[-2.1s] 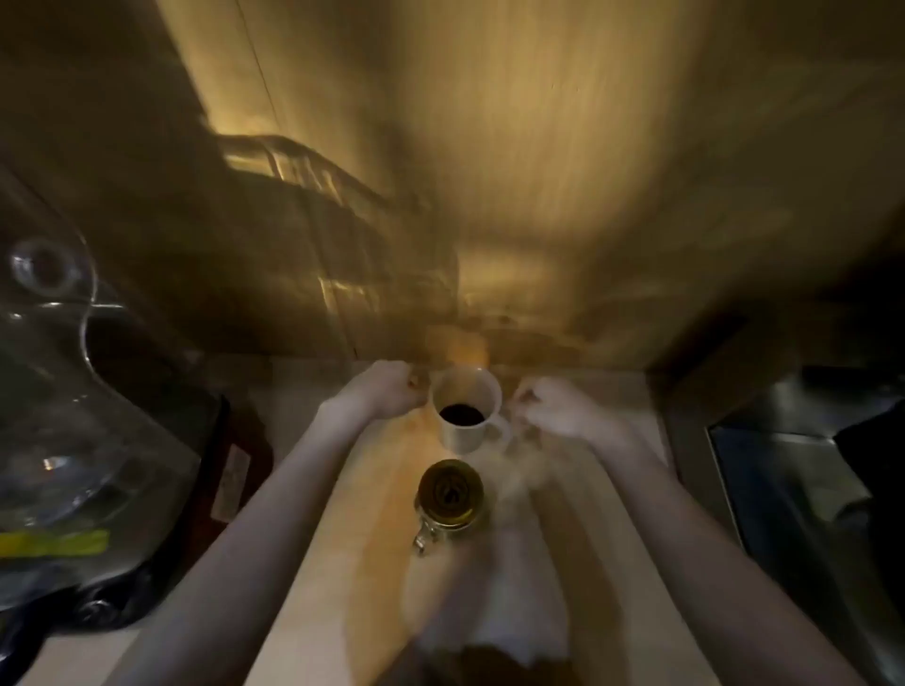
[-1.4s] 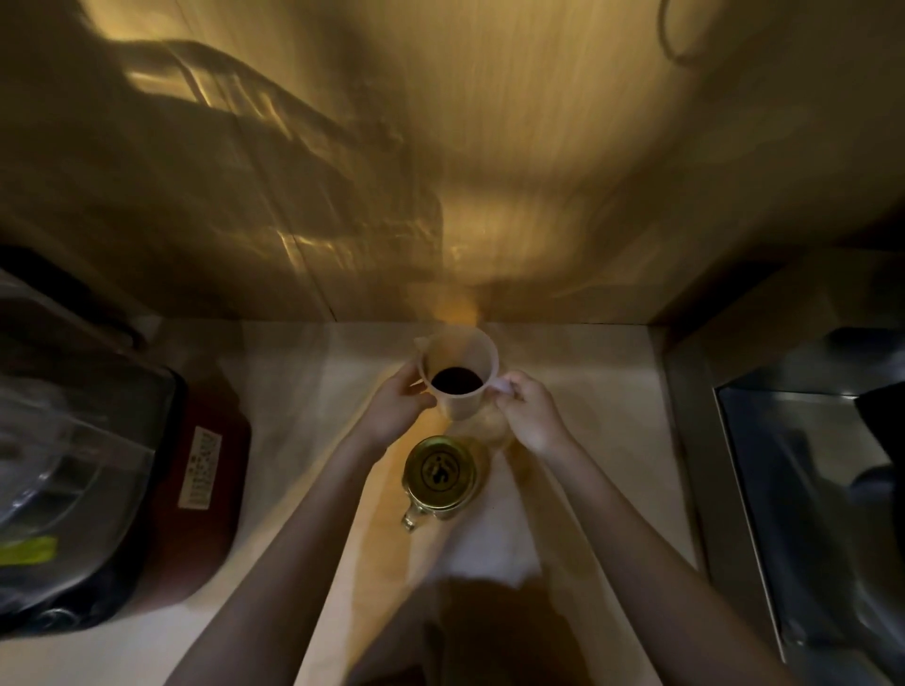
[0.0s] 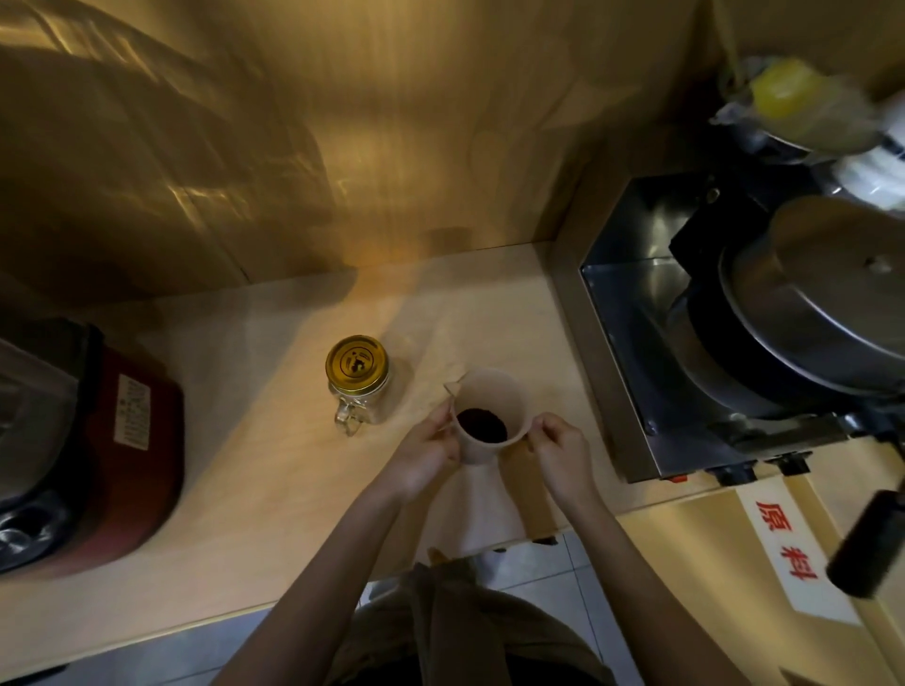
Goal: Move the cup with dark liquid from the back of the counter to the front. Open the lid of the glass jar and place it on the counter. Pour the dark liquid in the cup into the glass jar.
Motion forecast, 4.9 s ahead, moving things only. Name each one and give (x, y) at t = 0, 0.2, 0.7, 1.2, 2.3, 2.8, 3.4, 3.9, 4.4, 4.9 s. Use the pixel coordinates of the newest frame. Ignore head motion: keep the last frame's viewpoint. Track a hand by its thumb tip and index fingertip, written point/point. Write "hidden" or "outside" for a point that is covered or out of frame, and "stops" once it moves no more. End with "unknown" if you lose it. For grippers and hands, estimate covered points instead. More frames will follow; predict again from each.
translucent plastic measuring cup: (488, 414) (483, 417) (481, 414) (481, 414) (481, 414) (481, 414) (481, 414) (481, 414) (478, 420) (457, 375)
gold metal jar lid: (356, 364) (356, 364) (356, 364) (352, 362) (436, 354) (423, 347) stops
left hand: (463, 451)/(470, 385) (460, 449)/(465, 390) (395, 409)/(401, 398) (387, 409)/(328, 361) (385, 396)/(342, 357) (384, 398)/(340, 358) (387, 398)/(342, 356) (381, 403)/(336, 366) (377, 405)/(334, 365) (321, 404)/(349, 411)
right hand: (531, 428)/(528, 448) (527, 431)/(525, 451) (482, 368)/(475, 355) (327, 389)/(345, 317) (404, 345)/(431, 355) (407, 371)/(417, 322) (417, 308)/(420, 320) (517, 363)/(501, 378) (522, 407)/(515, 454) (498, 349)/(492, 391)

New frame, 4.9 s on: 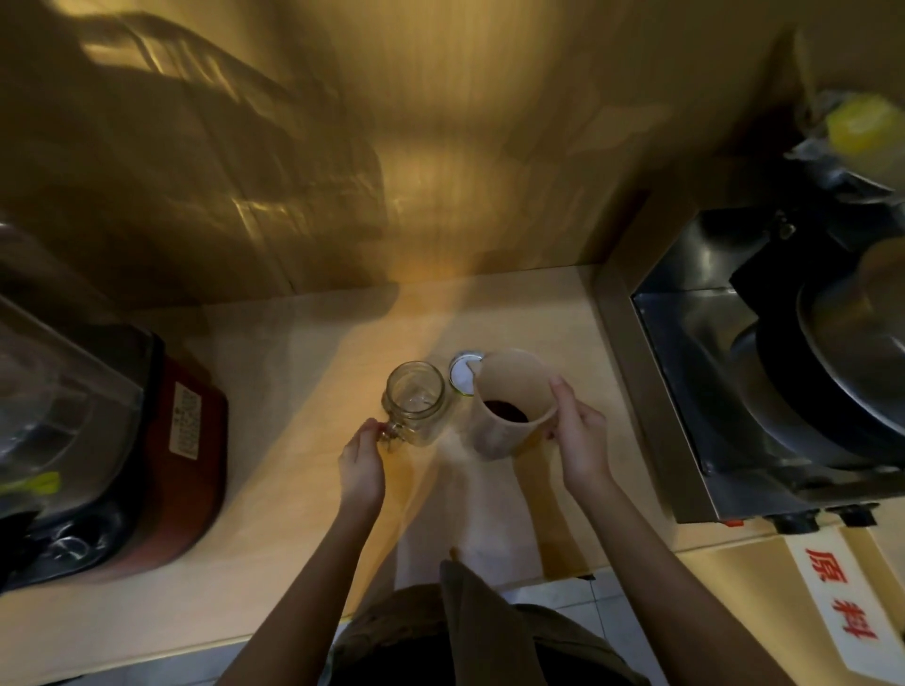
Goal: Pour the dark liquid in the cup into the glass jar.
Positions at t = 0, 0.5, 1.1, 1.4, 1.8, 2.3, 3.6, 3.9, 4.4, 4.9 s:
translucent plastic measuring cup: (511, 403) (502, 407) (508, 322) (508, 261) (506, 200) (488, 181) (483, 166) (481, 160) (479, 158) (476, 145)
glass jar with handle: (416, 402) (420, 393) (410, 379) (411, 340) (427, 315) (430, 310) (429, 302) stops
left hand: (368, 423)/(395, 431) (380, 395)/(404, 426) (378, 343)/(383, 377) (372, 291)/(370, 347) (373, 258)/(359, 321) (375, 255)/(373, 312) (370, 247)/(386, 298) (373, 247)/(385, 297) (369, 243)/(388, 293) (370, 240)/(384, 290)
right hand: (554, 378)/(547, 422) (546, 371)/(543, 415) (528, 234)/(548, 305) (493, 166)/(536, 227) (475, 82)/(536, 159) (428, 57)/(510, 122) (411, 60)/(493, 121) (410, 59)/(490, 118) (399, 60)/(477, 118) (397, 62)/(469, 117)

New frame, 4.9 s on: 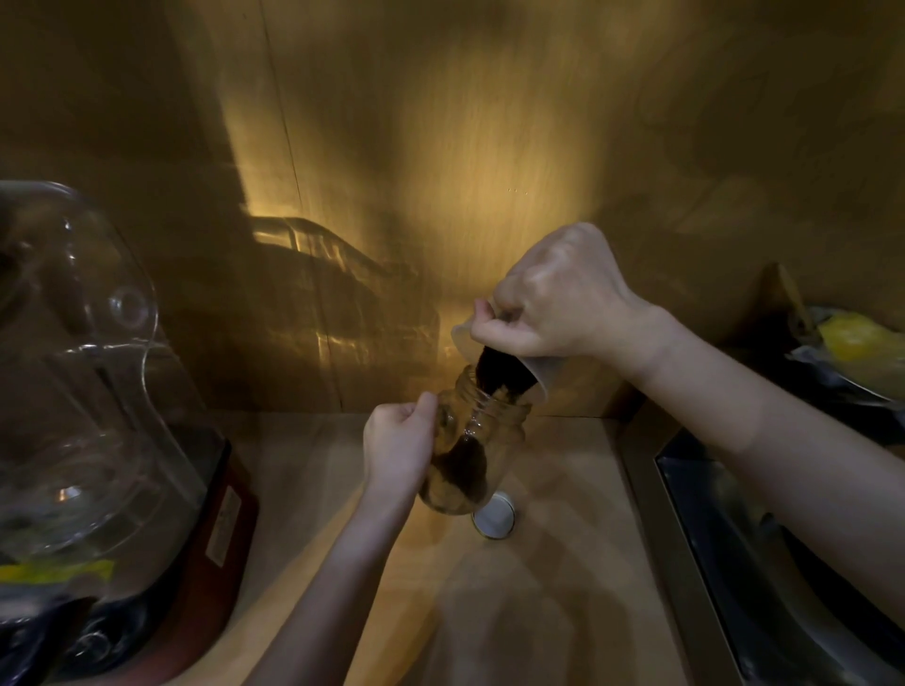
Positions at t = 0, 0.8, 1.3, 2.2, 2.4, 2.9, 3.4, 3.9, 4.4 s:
translucent plastic measuring cup: (526, 339) (524, 336) (525, 324) (533, 307) (536, 303) (537, 297) (533, 297) (534, 289) (534, 278)
right hand: (478, 289)/(523, 322) (476, 288)/(518, 318) (472, 289)/(517, 318) (474, 296)/(519, 320) (475, 296)/(516, 319) (474, 294)/(519, 317) (471, 302)/(514, 320) (466, 299)/(511, 318) (461, 307)/(514, 318)

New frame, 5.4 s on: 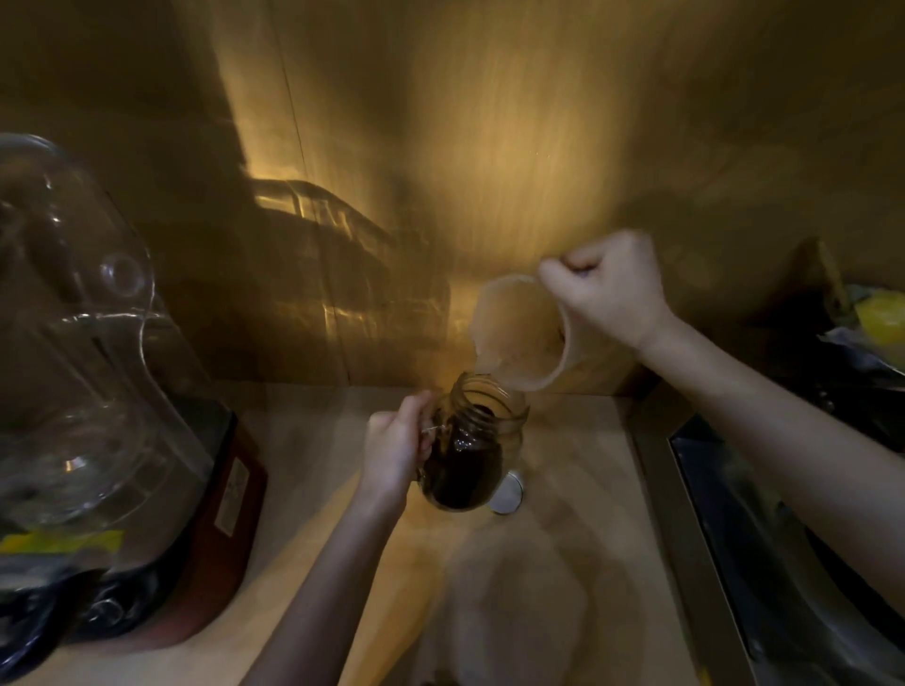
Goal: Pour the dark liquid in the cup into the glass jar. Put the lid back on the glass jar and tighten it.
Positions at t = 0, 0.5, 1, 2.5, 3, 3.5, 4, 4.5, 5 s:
translucent plastic measuring cup: (529, 330) (465, 406) (451, 412) stops
glass jar with handle: (471, 444) (432, 486) (454, 488) (447, 514) (442, 517) stops
gold metal jar lid: (505, 492) (505, 492) (505, 492) (474, 494) (454, 499) stops
left hand: (428, 392)/(430, 437) (386, 455)/(390, 499) (421, 458)/(433, 484) (408, 491)/(424, 527) (413, 493)/(425, 533) (466, 541)/(438, 477) stops
right hand: (540, 259)/(570, 304) (498, 397)/(499, 410) (507, 421)/(498, 421) (468, 531)/(455, 445) (439, 524)/(431, 454) (440, 527)/(433, 454) (425, 515)/(460, 467) (417, 505)/(468, 462) (451, 544)/(436, 464)

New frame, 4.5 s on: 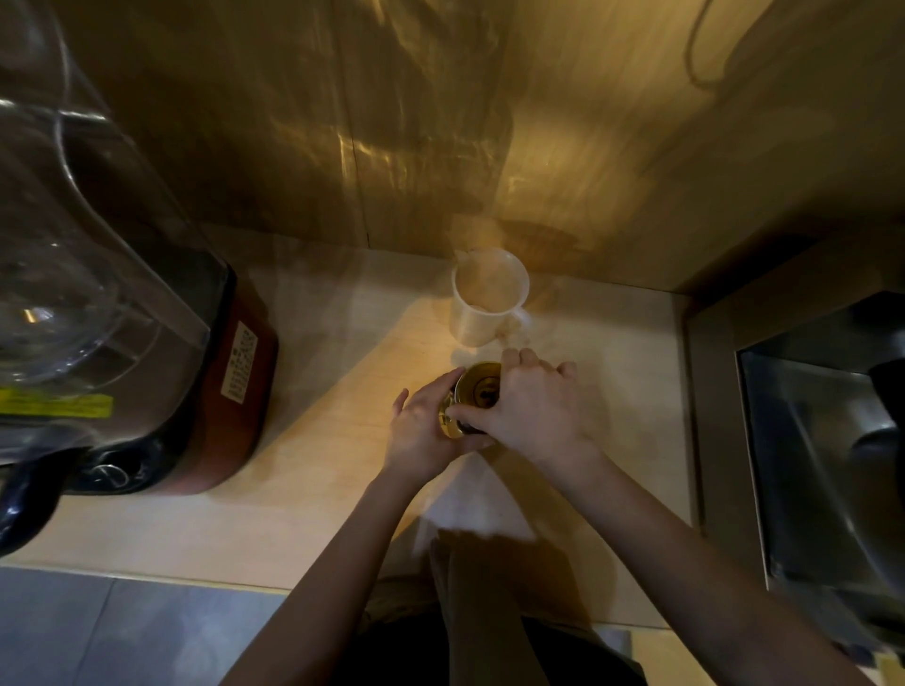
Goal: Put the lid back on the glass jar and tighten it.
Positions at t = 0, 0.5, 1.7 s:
right hand: (447, 399)/(507, 356) (481, 443)/(471, 356) (469, 427)/(483, 348)

